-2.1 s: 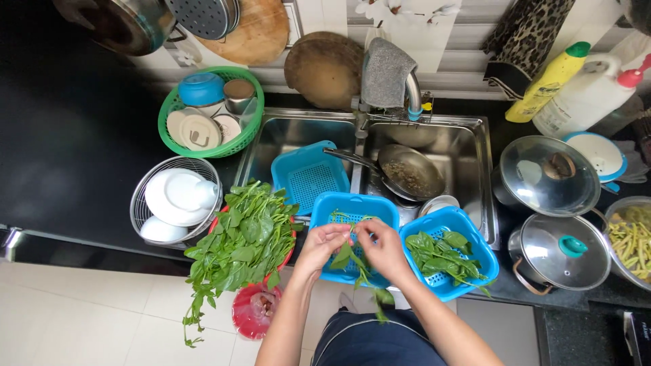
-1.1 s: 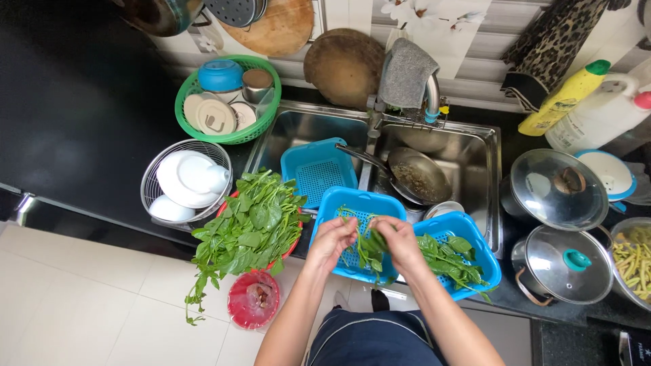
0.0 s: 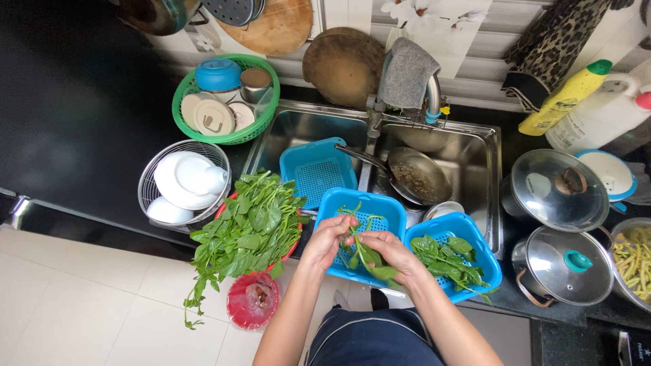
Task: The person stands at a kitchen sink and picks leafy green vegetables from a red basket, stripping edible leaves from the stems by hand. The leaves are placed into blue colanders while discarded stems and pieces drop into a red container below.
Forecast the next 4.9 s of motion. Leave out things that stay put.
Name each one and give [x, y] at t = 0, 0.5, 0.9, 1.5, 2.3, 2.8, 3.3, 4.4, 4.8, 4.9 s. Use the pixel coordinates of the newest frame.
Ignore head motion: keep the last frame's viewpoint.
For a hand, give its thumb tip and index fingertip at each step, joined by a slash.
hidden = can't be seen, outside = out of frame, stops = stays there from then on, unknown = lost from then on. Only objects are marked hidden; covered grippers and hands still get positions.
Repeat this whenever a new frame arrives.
leafy green sprig: [366, 254] [366, 261] [365, 248] [435, 229] hidden hidden hidden hidden hidden hidden
leafy green sprig: hidden hidden hidden hidden hidden [326, 226] [364, 248] [354, 250] [358, 252] [361, 254]
left hand: [347, 218]/[354, 223] [353, 216]/[359, 226] [347, 209]/[354, 219] [345, 223]/[337, 213] [238, 200]/[237, 197] [308, 223]/[307, 217] [353, 237]/[354, 232] [350, 240]/[356, 239] [351, 239]/[358, 237] [355, 238]/[359, 233]
right hand: [362, 236]/[354, 241] [364, 237]/[358, 245] [364, 233]/[360, 236] [424, 221]/[421, 222] [422, 246]/[423, 235] [365, 241]/[363, 233] [379, 228]/[375, 225] [397, 218]/[391, 223] [380, 224]/[375, 223] [378, 224]/[375, 224]

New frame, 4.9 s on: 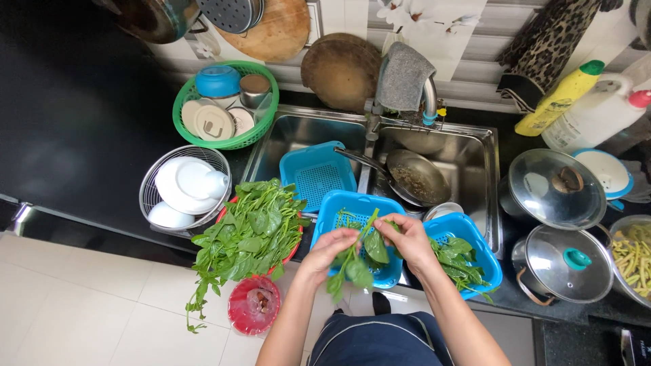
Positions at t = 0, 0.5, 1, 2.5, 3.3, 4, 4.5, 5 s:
leafy green sprig: [359, 254] [374, 240] [373, 248] [452, 235] hidden hidden hidden hidden
leafy green sprig: hidden hidden hidden hidden [264, 216] [346, 262] [356, 258] [364, 251]
left hand: [354, 239]/[358, 234] [360, 248]/[355, 245] [369, 234]/[364, 218] [306, 215]/[298, 202] [259, 199]/[260, 195] [356, 242]/[361, 241] [360, 243]/[361, 230] [351, 237]/[357, 235]
right hand: [376, 224]/[373, 225] [382, 220]/[379, 220] [376, 233]/[374, 228] [438, 230]/[442, 227] [390, 243]/[388, 235] [397, 214]/[397, 212] [370, 235]/[368, 232] [371, 234]/[368, 230]

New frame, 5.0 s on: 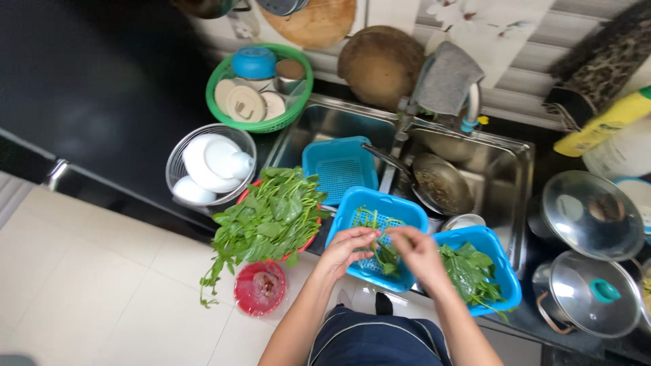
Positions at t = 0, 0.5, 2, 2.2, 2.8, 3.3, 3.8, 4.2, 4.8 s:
leafy green sprig: [384, 252] [402, 262] hidden hidden hidden hidden hidden hidden hidden
leafy green sprig: hidden hidden [382, 263] [391, 269] [374, 266] [390, 252] [396, 261] [404, 254] [462, 271]
left hand: [373, 237]/[378, 235] [387, 233]/[390, 234] [369, 218]/[372, 217] [376, 219]/[379, 219] [378, 220]/[384, 221] [381, 209]/[378, 212] [385, 214]/[382, 208] [391, 224]/[388, 223] [368, 240]/[364, 225]
right hand: [395, 236]/[391, 232] [406, 238]/[401, 238] [381, 237]/[377, 233] [388, 236]/[382, 238] [392, 236]/[385, 238] [390, 240]/[386, 237] [395, 236]/[385, 242] [408, 223]/[400, 227] [465, 239]/[454, 240]

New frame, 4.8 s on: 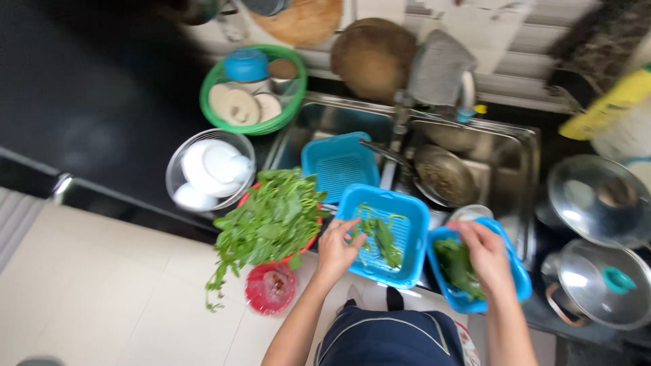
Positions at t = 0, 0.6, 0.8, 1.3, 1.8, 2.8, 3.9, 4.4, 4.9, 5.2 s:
leafy green sprig: hidden hidden [288, 213] [375, 245] [384, 247] [396, 247] hidden hidden hidden hidden
leafy green sprig: hidden hidden hidden hidden hidden hidden [363, 239] [380, 222] [379, 233] [377, 231]
left hand: [361, 235]/[357, 220] [283, 199]/[277, 193] [284, 200]/[280, 197] [366, 225]/[364, 221] [382, 222]/[369, 207] [387, 223]/[382, 224] [352, 224]/[357, 217] [365, 226]/[364, 223] [365, 227]/[370, 222] [368, 226]/[373, 220]
right hand: [457, 228]/[447, 229] [424, 238]/[428, 224] [419, 241]/[420, 228] [380, 231]/[381, 224] [395, 231]/[393, 227] [402, 219]/[395, 220] [421, 248]/[423, 236] [388, 242]/[386, 232] [379, 237]/[377, 221] [380, 235]/[378, 223]

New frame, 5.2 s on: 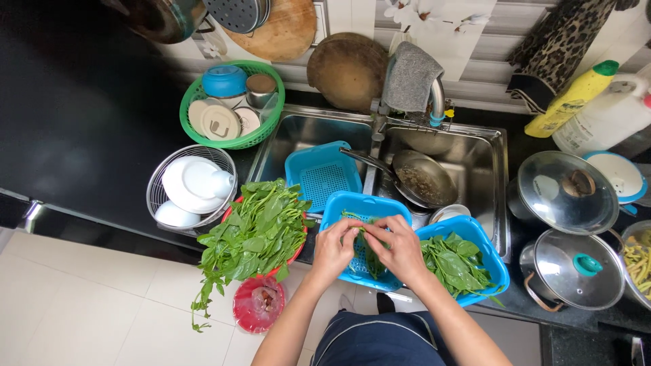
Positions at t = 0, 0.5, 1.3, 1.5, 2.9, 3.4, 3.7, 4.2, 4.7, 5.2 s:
leafy green sprig: [364, 234] [374, 234] [386, 238] [444, 238] hidden hidden hidden hidden hidden hidden
leafy green sprig: hidden hidden hidden hidden [362, 253] [370, 255] [365, 250] [362, 243] [424, 234] hidden
left hand: [355, 229]/[359, 223] [347, 226]/[351, 223] [363, 235]/[365, 231] [351, 237]/[347, 225] [353, 228]/[357, 227] [361, 225]/[366, 228] [353, 223]/[358, 224] [357, 221]/[357, 221] [373, 235]/[369, 230] [282, 192]/[281, 187]
right hand: [367, 237]/[365, 225] [402, 214]/[397, 216] [398, 217]/[393, 216] [428, 222]/[427, 221] [363, 227]/[361, 221] [377, 219]/[373, 228] [384, 219]/[371, 224] [373, 237]/[368, 235] [427, 215]/[424, 216] [426, 241]/[434, 225]

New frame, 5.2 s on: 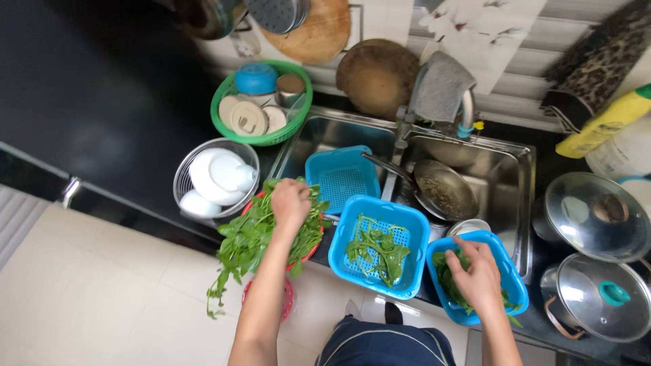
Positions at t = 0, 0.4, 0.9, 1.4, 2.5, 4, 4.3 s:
broad-leaved green sprig: hidden [333, 226] [385, 255] [391, 262] [396, 259] hidden hidden
thin green sprig: hidden hidden hidden hidden hidden [358, 257] [355, 272]
left hand: [305, 191]/[304, 186] [320, 200]/[324, 194] [384, 227]/[384, 219] [380, 227]/[381, 226] [387, 233]/[389, 231] [369, 242]/[375, 240] [372, 242]/[377, 245]
right hand: [449, 252]/[458, 236] [409, 248]/[405, 238] [386, 233]/[387, 226] [397, 234]/[389, 236] [400, 235]/[393, 234] [397, 229]/[396, 223] [421, 215]/[417, 217]

